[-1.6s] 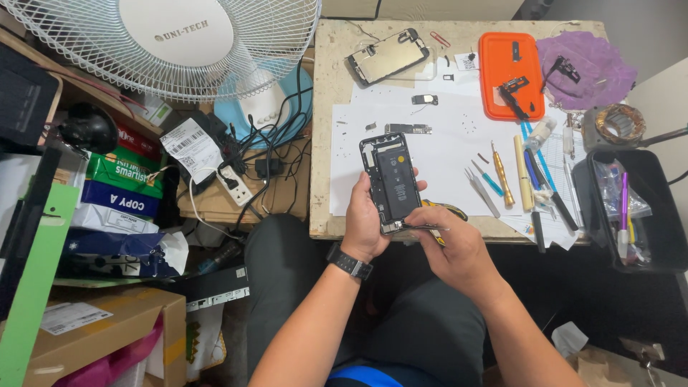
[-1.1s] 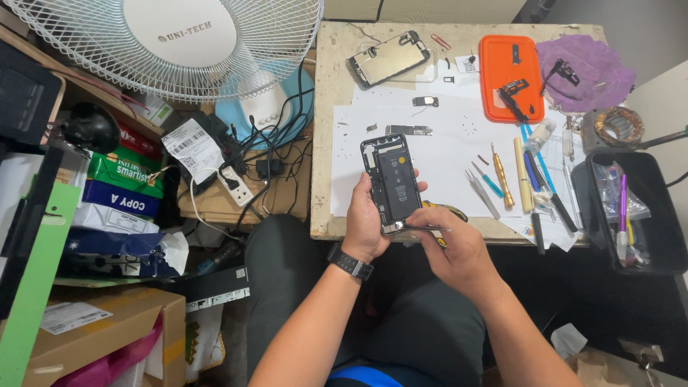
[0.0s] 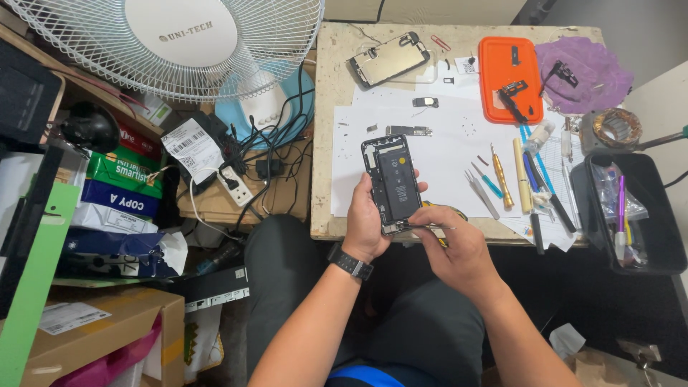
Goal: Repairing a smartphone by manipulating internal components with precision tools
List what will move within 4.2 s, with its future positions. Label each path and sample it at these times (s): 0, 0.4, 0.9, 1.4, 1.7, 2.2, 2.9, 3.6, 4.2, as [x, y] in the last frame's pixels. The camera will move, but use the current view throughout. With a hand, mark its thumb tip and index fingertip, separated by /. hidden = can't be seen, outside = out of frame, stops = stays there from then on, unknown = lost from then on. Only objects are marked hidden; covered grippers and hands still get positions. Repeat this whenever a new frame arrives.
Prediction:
opened smartphone body with battery: [391, 184] [392, 185] [392, 184] [320, 189] [314, 193] stops
dark fine-tipped metal tweezers: [430, 226] [431, 224] [436, 220] [432, 168] [381, 144] [363, 131] [363, 133] [365, 133] [404, 178]
tiny metal phone bracket: hidden hidden [407, 215] [400, 171] [361, 156] [350, 147] stops
left hand: [367, 173]/[404, 165] [368, 174]/[403, 166] [368, 173]/[403, 166] [290, 182]/[325, 165] [285, 186]/[317, 170] stops
right hand: [413, 228]/[415, 222] [417, 225]/[417, 222] [424, 219]/[427, 216] [421, 171]/[424, 165] [374, 151]/[373, 143] [358, 142]/[355, 133] [357, 144]/[355, 134] [358, 143]/[357, 133] [393, 186]/[395, 175]

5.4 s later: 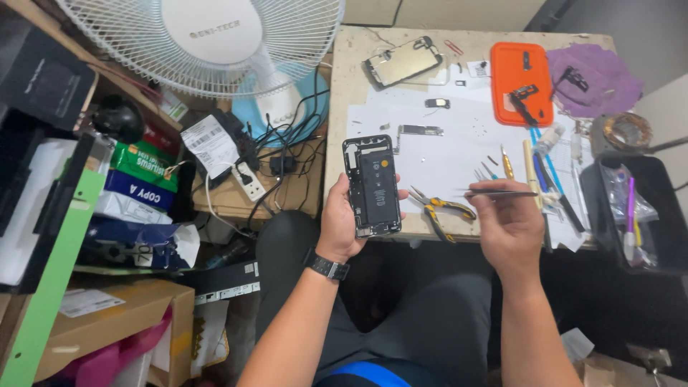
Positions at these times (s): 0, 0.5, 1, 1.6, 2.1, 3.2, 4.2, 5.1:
opened smartphone body with battery: [372, 186] [394, 185] [397, 188] [399, 188] [402, 187] [402, 188] [404, 190] [406, 195]
dark fine-tipped metal tweezers: [500, 193] [507, 208] [494, 202] [487, 201] [486, 201] stops
left hand: [346, 173]/[385, 166] [371, 170]/[409, 167] [375, 174]/[413, 172] [380, 172]/[416, 172] [396, 179]/[414, 173] [406, 182]/[412, 174] [412, 196]/[415, 177] [406, 198]/[409, 183]
right hand: [476, 194]/[485, 184] [491, 205]/[504, 203] [489, 203]/[489, 200] [486, 200]/[485, 199] [485, 199]/[484, 198] [483, 201]/[483, 198] [480, 202]/[476, 195] [429, 186]/[429, 162]

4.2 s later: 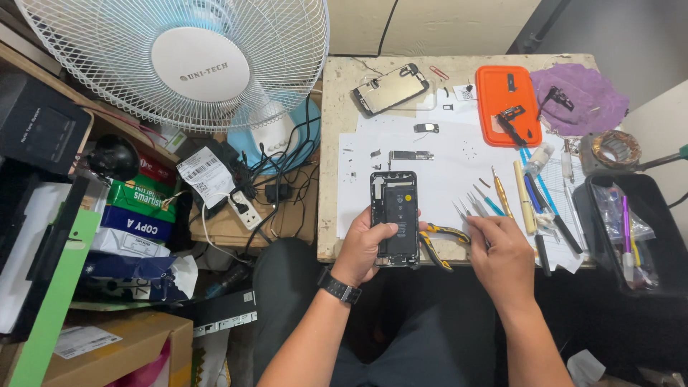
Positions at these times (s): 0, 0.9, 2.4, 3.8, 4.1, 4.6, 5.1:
opened smartphone body with battery: [394, 219] [397, 224] [402, 229] [395, 288] [394, 293] [395, 282] [396, 285]
yellow and black needle-nose pliers: [434, 236] hidden hidden [431, 233] [430, 238] [423, 259] [411, 264]
left hand: [403, 226]/[405, 206] [397, 227]/[400, 211] [407, 232]/[410, 216] [397, 292]/[413, 268] [395, 298]/[412, 274] [397, 286]/[401, 271] [397, 289]/[401, 275]
right hand: [474, 227]/[469, 219] [419, 215]/[418, 191] [399, 220]/[391, 205] [439, 249]/[440, 231] [429, 256]/[433, 225] [425, 270]/[420, 249] [410, 271]/[412, 251]

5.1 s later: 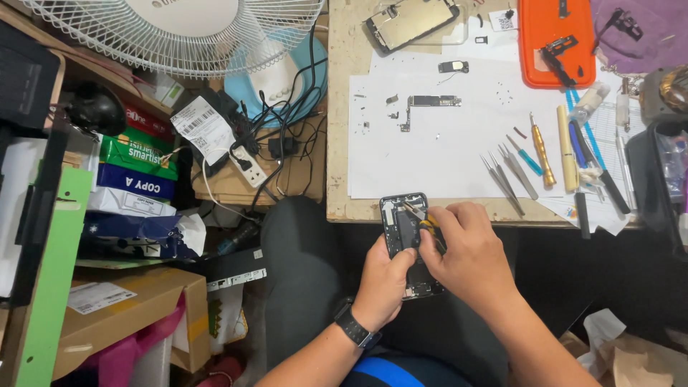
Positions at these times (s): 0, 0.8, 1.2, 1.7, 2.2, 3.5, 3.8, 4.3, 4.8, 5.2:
right hand: [428, 232]/[432, 211] [427, 229]/[429, 209] [427, 230]/[430, 210] [424, 231]/[428, 214] [423, 232]/[430, 224] [420, 235]/[431, 236] [425, 233]/[433, 228] [424, 237]/[427, 221] stops

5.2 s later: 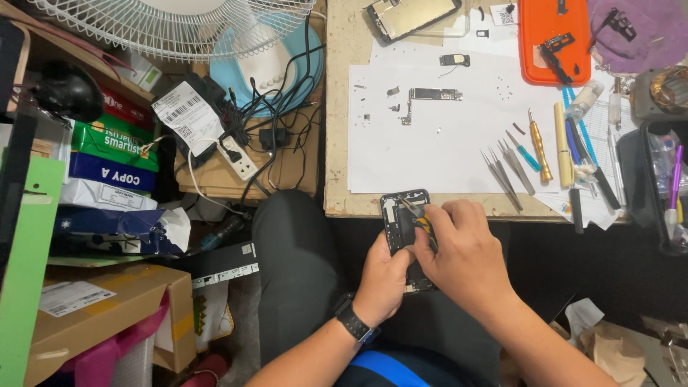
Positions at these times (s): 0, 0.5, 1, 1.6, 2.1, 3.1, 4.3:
opened smartphone body with battery: [411, 242] [411, 241] [410, 241] [414, 234] [414, 231] [418, 225] [417, 217]
dark fine-tipped metal tweezers: [501, 178] [501, 178] [501, 178] [501, 178] [517, 164] [469, 198] [419, 212]
yellow and black needle-nose pliers: [423, 223] [417, 223] [421, 225] [464, 176] stops
left hand: [414, 249]/[417, 229] [414, 238]/[418, 225] [415, 241]/[418, 224] [421, 240]/[423, 222] [414, 226]/[428, 224] [416, 220]/[428, 216] [426, 222]/[435, 238]
right hand: [424, 230]/[431, 213] [418, 229]/[424, 211] [422, 234]/[427, 216] [462, 183]/[468, 170] [498, 177]/[499, 168] [447, 201]/[443, 186] [406, 200]/[414, 205]

